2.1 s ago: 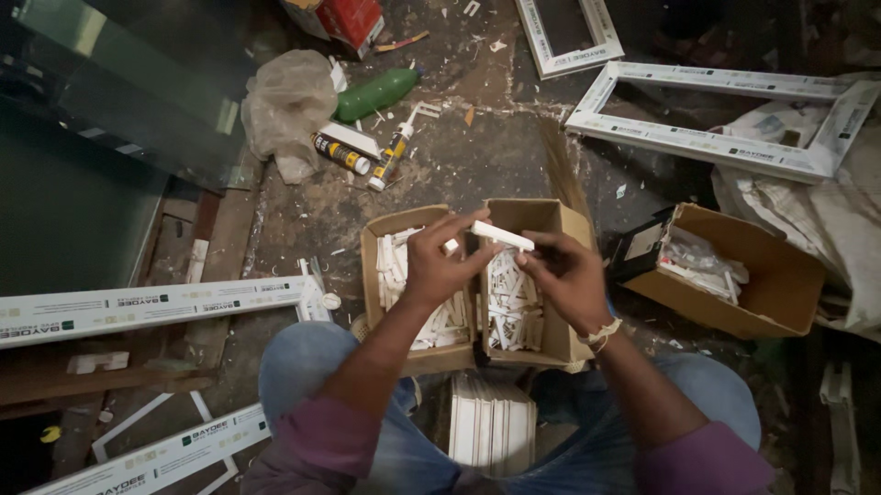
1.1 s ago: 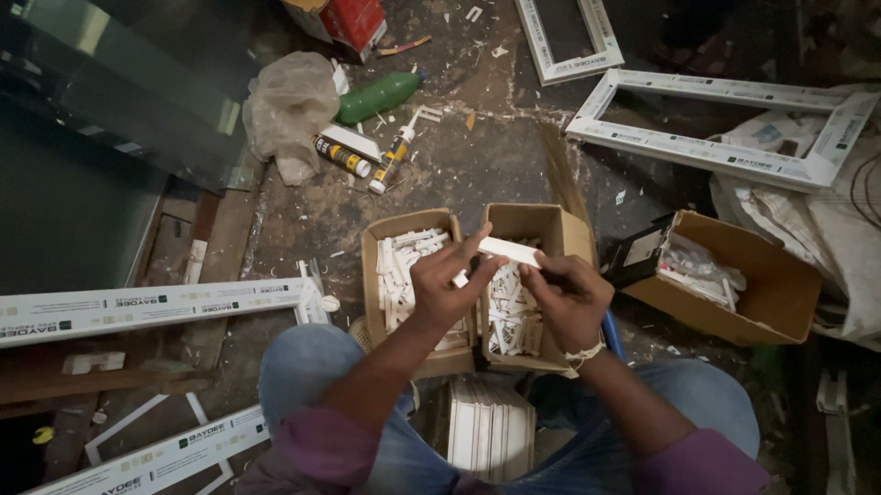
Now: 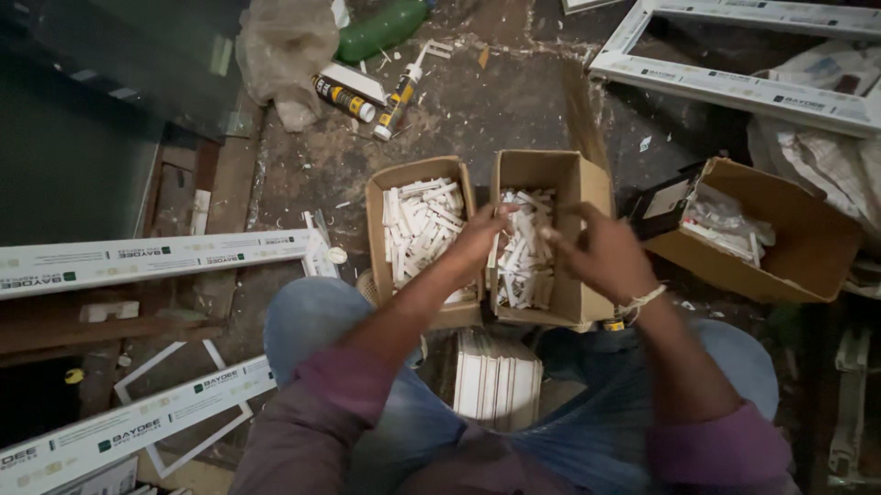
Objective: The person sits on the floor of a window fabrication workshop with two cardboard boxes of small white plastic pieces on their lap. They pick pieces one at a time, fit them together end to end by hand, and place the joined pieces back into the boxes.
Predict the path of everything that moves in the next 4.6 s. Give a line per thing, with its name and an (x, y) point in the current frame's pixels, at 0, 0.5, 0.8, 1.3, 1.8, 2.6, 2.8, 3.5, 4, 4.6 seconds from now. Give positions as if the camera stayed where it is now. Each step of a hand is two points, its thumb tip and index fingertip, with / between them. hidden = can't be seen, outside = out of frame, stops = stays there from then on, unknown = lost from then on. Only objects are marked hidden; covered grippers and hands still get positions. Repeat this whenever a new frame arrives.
white plastic piece: (496, 242) (497, 215) (505, 213) (493, 222) (489, 223) (484, 225) (484, 222) (483, 210) (472, 232) (461, 238)
left hand: (511, 207)/(525, 206) (487, 209)/(492, 187) (485, 209)/(491, 200) (480, 223)/(484, 213) (481, 229)/(480, 213) (467, 226)/(473, 216) (467, 223)/(472, 214) (467, 212)/(470, 202) (458, 230)/(459, 221) (450, 237)/(449, 231)
right hand: (544, 235)/(567, 215) (510, 238)/(515, 222) (527, 223)/(526, 216) (507, 232)/(510, 217) (499, 232)/(505, 220) (493, 233)/(504, 222) (496, 237)/(502, 222) (494, 227)/(504, 209) (472, 244)/(482, 236) (467, 256)/(475, 248)

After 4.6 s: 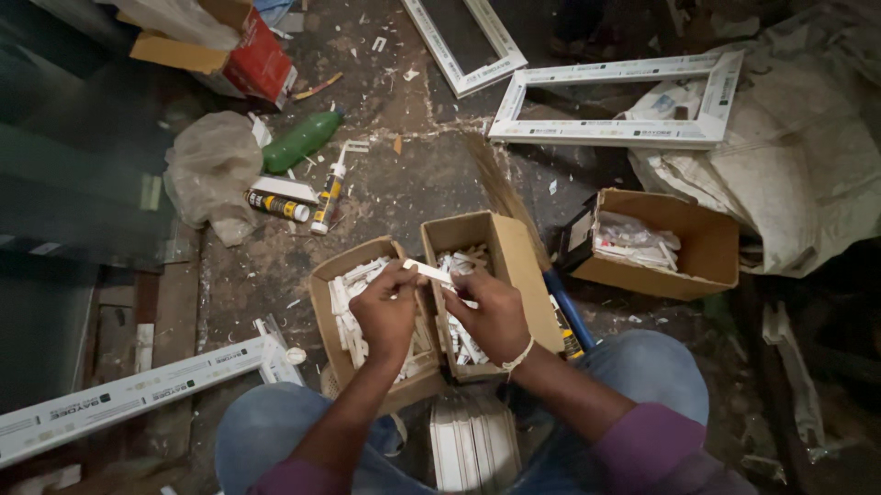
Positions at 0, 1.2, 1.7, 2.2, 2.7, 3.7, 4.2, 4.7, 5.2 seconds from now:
white plastic piece: (429, 272) (437, 321) (427, 323) (404, 287) (414, 282) (422, 286) (425, 287) (419, 302) (405, 282)
left hand: (413, 276)/(410, 268) (432, 327)/(429, 318) (413, 320)/(406, 307) (381, 282)/(381, 263) (400, 298)/(393, 273) (405, 308)/(405, 290) (416, 314)/(419, 298) (426, 324)/(414, 318) (409, 299)/(405, 291)
right hand: (445, 296)/(454, 280) (440, 322)/(439, 316) (440, 300)/(440, 301) (425, 308)/(425, 290) (437, 290)/(443, 271) (437, 281)/(436, 262) (426, 312)/(420, 292) (428, 322)/(422, 305) (423, 302)/(417, 293)

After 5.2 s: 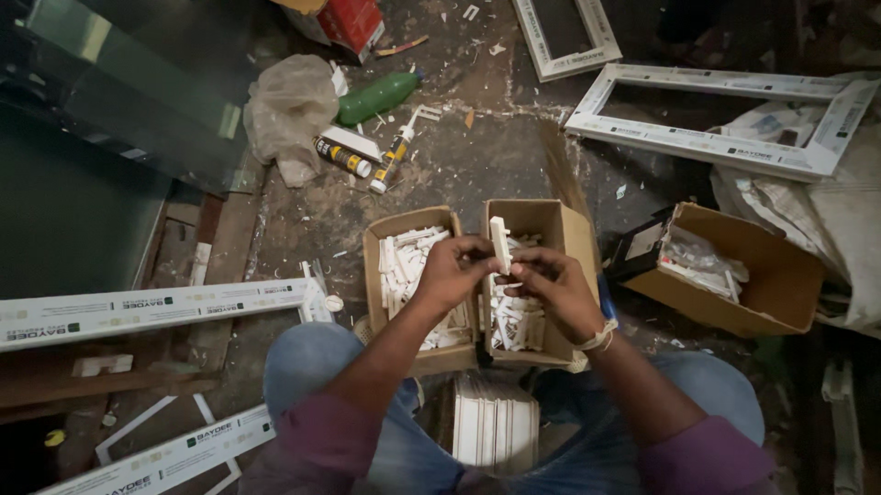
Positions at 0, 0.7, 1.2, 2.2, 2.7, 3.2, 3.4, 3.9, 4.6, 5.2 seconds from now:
white plastic piece: (500, 245) (518, 234) (514, 241) (502, 250) (493, 260) (482, 266) (500, 255) (520, 267) (487, 309) hidden
left hand: (500, 263)/(497, 253) (503, 261)/(489, 261) (500, 272)/(499, 265) (476, 250)/(496, 227) (478, 246)/(491, 238) (467, 249)/(477, 242) (490, 279)/(485, 266) (446, 279)/(444, 276) (481, 316)/(482, 305) (492, 311)/(485, 296)
right hand: (518, 269)/(510, 258) (521, 266)/(517, 251) (510, 277)/(513, 256) (525, 272)/(516, 237) (507, 281)/(500, 254) (502, 286)/(494, 264) (507, 279)/(516, 271) (544, 285)/(545, 275) (491, 317)/(493, 306) (541, 283)/(557, 262)

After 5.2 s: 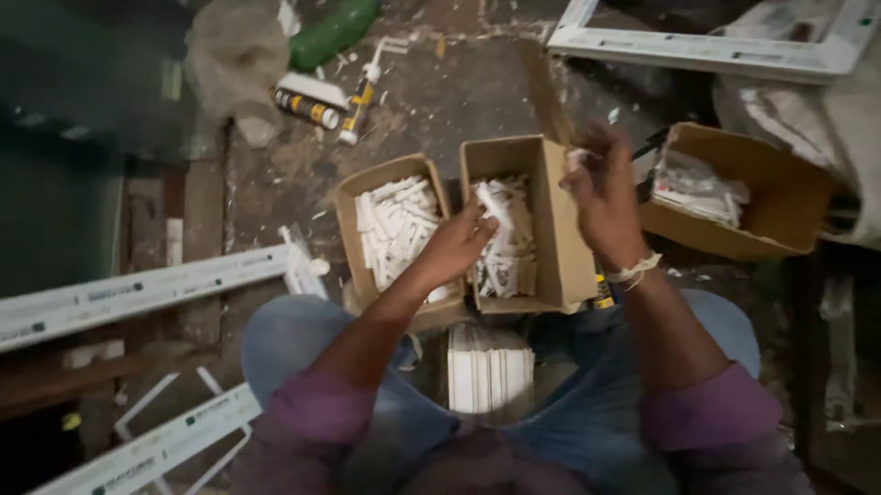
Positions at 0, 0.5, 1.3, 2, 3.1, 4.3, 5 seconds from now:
white plastic piece: hidden hidden hidden hidden (470, 279) (448, 292) (499, 280)
white plastic piece: hidden hidden hidden hidden (428, 283) (407, 293) (434, 291)
left hand: (499, 215)/(488, 197) (420, 195)/(399, 182) (436, 213)/(398, 186) (409, 230)/(388, 220) (457, 298)/(450, 271) (430, 296)/(425, 268) (455, 289)/(447, 272)
right hand: (573, 160)/(596, 125) (559, 177)/(601, 136) (521, 190)/(550, 144) (517, 214)/(542, 170) (485, 280)/(489, 268) (471, 298)/(475, 280) (506, 286)/(513, 276)

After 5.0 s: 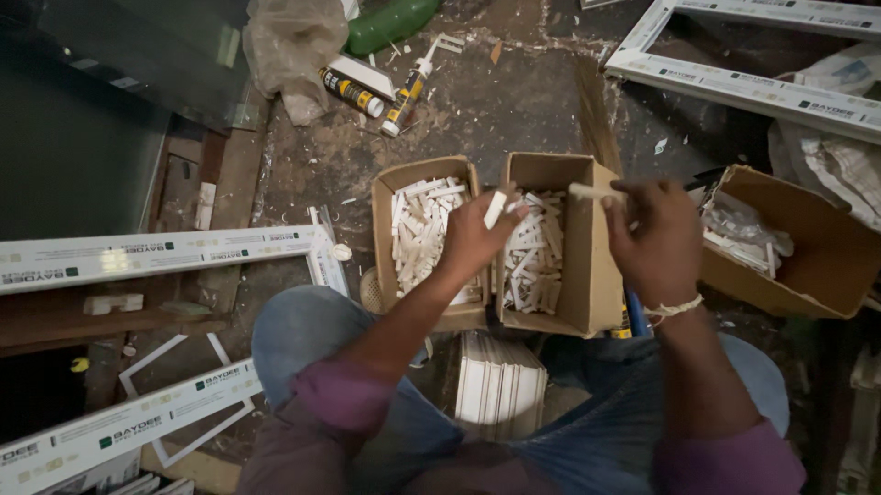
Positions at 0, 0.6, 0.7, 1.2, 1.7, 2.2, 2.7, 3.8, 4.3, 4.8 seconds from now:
white plastic piece: (494, 209) (513, 222) (518, 218) (520, 220) (516, 219) (521, 224) (504, 226) (520, 251) (522, 230) (577, 241)
left hand: (525, 208)/(514, 189) (498, 198)/(536, 201) (506, 199)/(528, 187) (514, 216)/(514, 189) (509, 222)/(508, 195) (500, 228)/(519, 204) (497, 222)/(503, 206) (504, 244)/(521, 239) (499, 234)/(518, 222) (488, 270)/(492, 259)
right hand: (605, 201)/(616, 190) (530, 244)/(521, 231) (537, 236)/(529, 225) (539, 239)/(535, 223) (534, 237)/(539, 223) (529, 240)/(537, 220) (523, 251)/(516, 237) (531, 253)/(527, 245) (522, 258)/(519, 237) (588, 246)/(596, 237)

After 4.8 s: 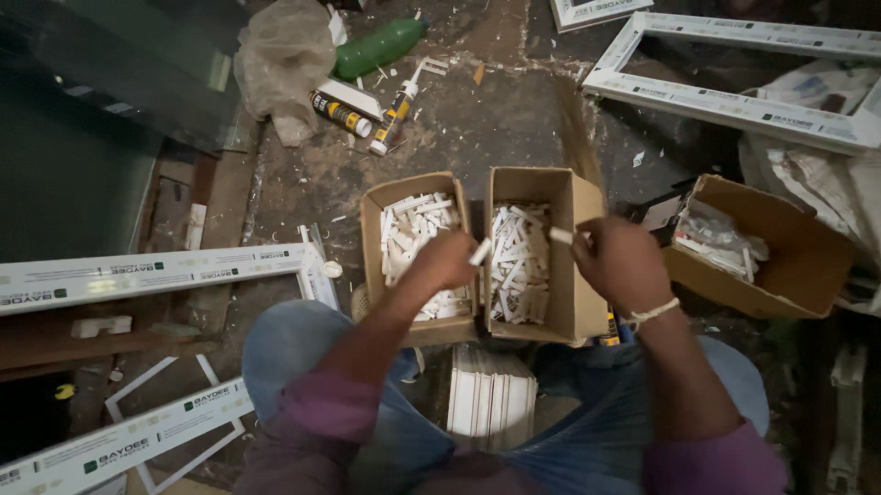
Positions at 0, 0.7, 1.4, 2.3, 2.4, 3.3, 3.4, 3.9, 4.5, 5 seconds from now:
white plastic piece: hidden hidden hidden (501, 294) (497, 280) (507, 251) (508, 253) (518, 245) stops
small bunch of white plastic pieces: hidden hidden hidden (481, 262) (466, 246) (477, 226) (475, 227) (491, 242) (457, 208) (469, 221)
left hand: (475, 270)/(479, 260) (426, 221)/(403, 203) (430, 207)/(428, 191) (505, 284)/(517, 276) (485, 257)/(500, 247) (499, 212)/(511, 226) (491, 209)/(504, 227) (461, 206)/(508, 224) (488, 207)/(499, 206) (499, 222)/(501, 225)
right hand: (574, 241)/(582, 232) (547, 229)/(567, 218) (539, 213)/(555, 201) (477, 305)/(484, 246) (485, 296)/(483, 244) (494, 257)/(491, 239) (497, 262)/(493, 245) (507, 253)/(511, 236) (517, 255)/(517, 237) (521, 257)/(516, 243)

